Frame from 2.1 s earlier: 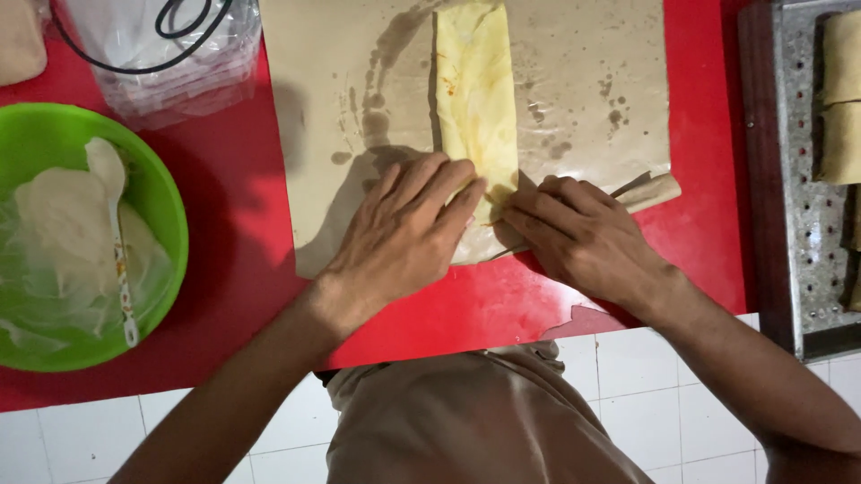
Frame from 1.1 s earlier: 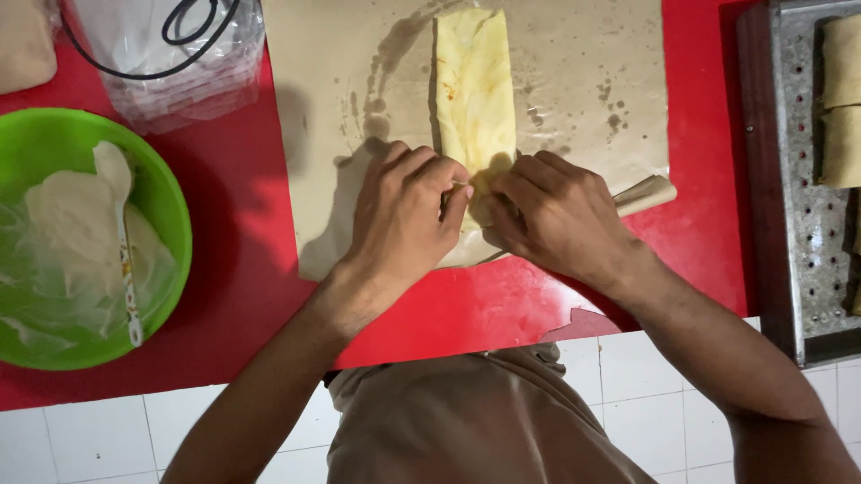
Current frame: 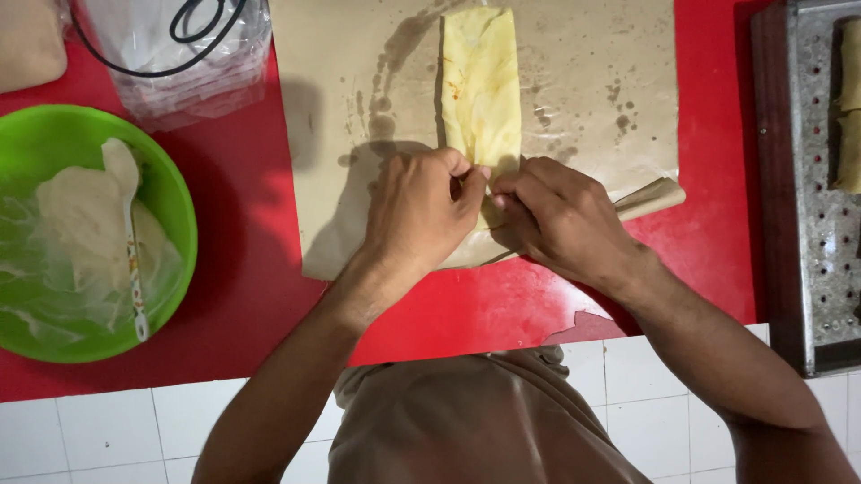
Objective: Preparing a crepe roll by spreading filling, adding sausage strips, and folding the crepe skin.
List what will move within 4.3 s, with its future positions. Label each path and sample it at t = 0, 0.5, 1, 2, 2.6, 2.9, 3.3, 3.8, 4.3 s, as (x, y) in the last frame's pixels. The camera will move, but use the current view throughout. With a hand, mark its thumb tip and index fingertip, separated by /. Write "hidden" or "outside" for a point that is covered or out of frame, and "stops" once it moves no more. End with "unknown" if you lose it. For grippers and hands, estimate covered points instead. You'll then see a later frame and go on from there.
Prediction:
left hand: (481, 171)/(469, 185) (475, 174)/(447, 180) (440, 43)/(458, 15) (434, 21)/(429, 18) (432, 14)/(418, 23) (472, 79)/(475, 67) (474, 135)/(472, 70) (476, 206)/(469, 148) (470, 189)/(463, 116)
right hand: (496, 195)/(498, 192) (504, 202)/(508, 196) (524, 22)/(492, 13) (511, 14)/(519, 11) (537, 4)/(522, 2) (529, 20)/(529, 23) (503, 75)/(500, 56) (487, 222)/(480, 148) (499, 202)/(492, 122)

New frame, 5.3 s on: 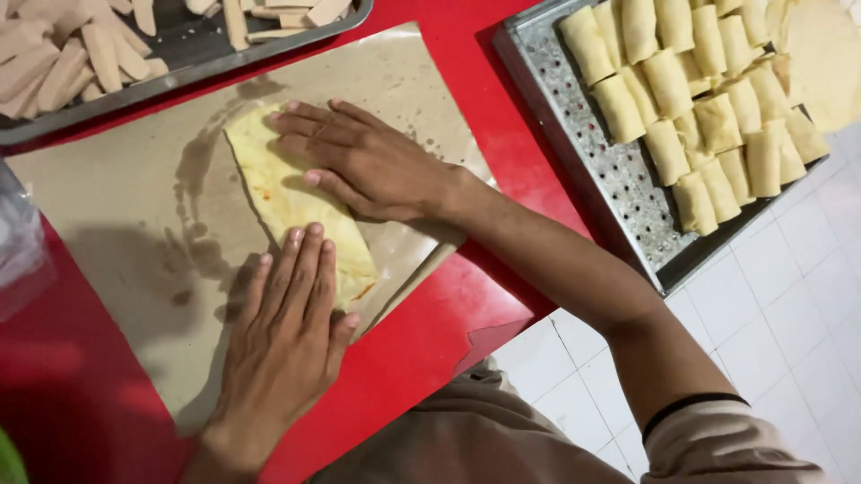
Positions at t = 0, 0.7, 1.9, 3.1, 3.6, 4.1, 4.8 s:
left hand: (354, 312)/(329, 241) (372, 328)/(341, 257) (377, 331)/(363, 274) (310, 253)/(284, 207) (305, 240)/(287, 207) (302, 235)/(292, 211) (298, 231)/(293, 208)
right hand: (306, 178)/(269, 138) (306, 183)/(277, 126) (308, 194)/(272, 135) (325, 249)/(297, 196) (322, 244)/(297, 198) (318, 231)/(306, 200) (316, 230)/(291, 190)

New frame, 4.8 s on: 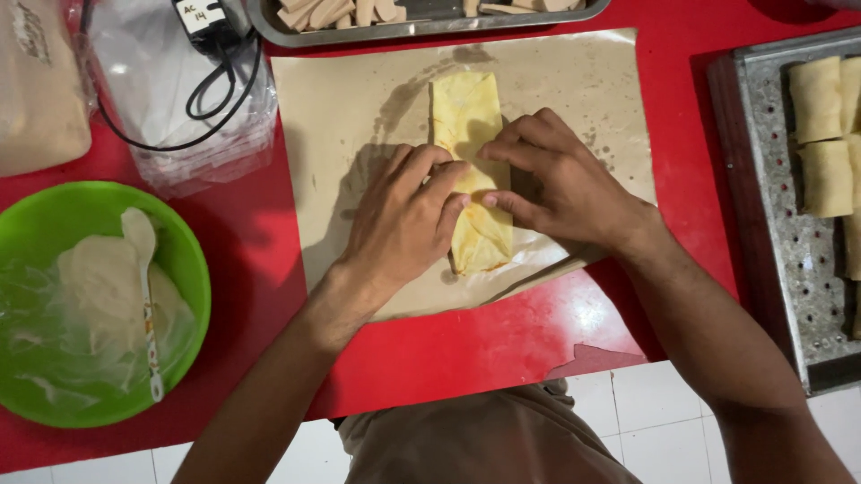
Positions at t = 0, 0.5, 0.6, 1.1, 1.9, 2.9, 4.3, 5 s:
left hand: (464, 194)/(469, 172) (471, 193)/(471, 176) (471, 195)/(470, 174) (462, 202)/(465, 177) (464, 196)/(464, 175) (476, 214)/(482, 191) (469, 225)/(475, 191) (440, 180)/(431, 118)
right hand: (483, 199)/(476, 155) (485, 196)/(478, 174) (487, 199)/(481, 176) (482, 202)/(478, 177) (482, 200)/(478, 177) (482, 185)/(476, 177) (484, 175)/(484, 172) (539, 113)/(558, 97)

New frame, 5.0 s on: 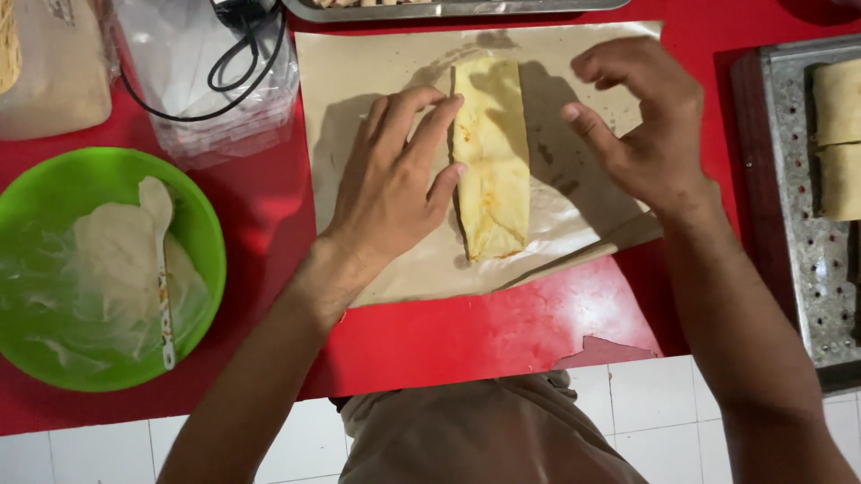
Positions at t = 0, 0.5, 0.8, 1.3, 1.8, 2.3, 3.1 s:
folded yellow crepe skin: (491, 159) (491, 152) (490, 153) (493, 159) (494, 162) (491, 161) (518, 152)
left hand: (459, 164)/(455, 99) (513, 245)/(516, 178) (514, 305)/(513, 234) (467, 254)/(476, 232) (459, 189)/(475, 181) (449, 73)/(465, 55) (500, 217)/(495, 226)
right hand: (563, 99)/(584, 83) (519, 152)/(501, 102) (510, 155)/(486, 115) (511, 235)/(512, 166) (537, 154)/(520, 109) (529, 62)/(513, 53) (652, 58)/(653, 53)

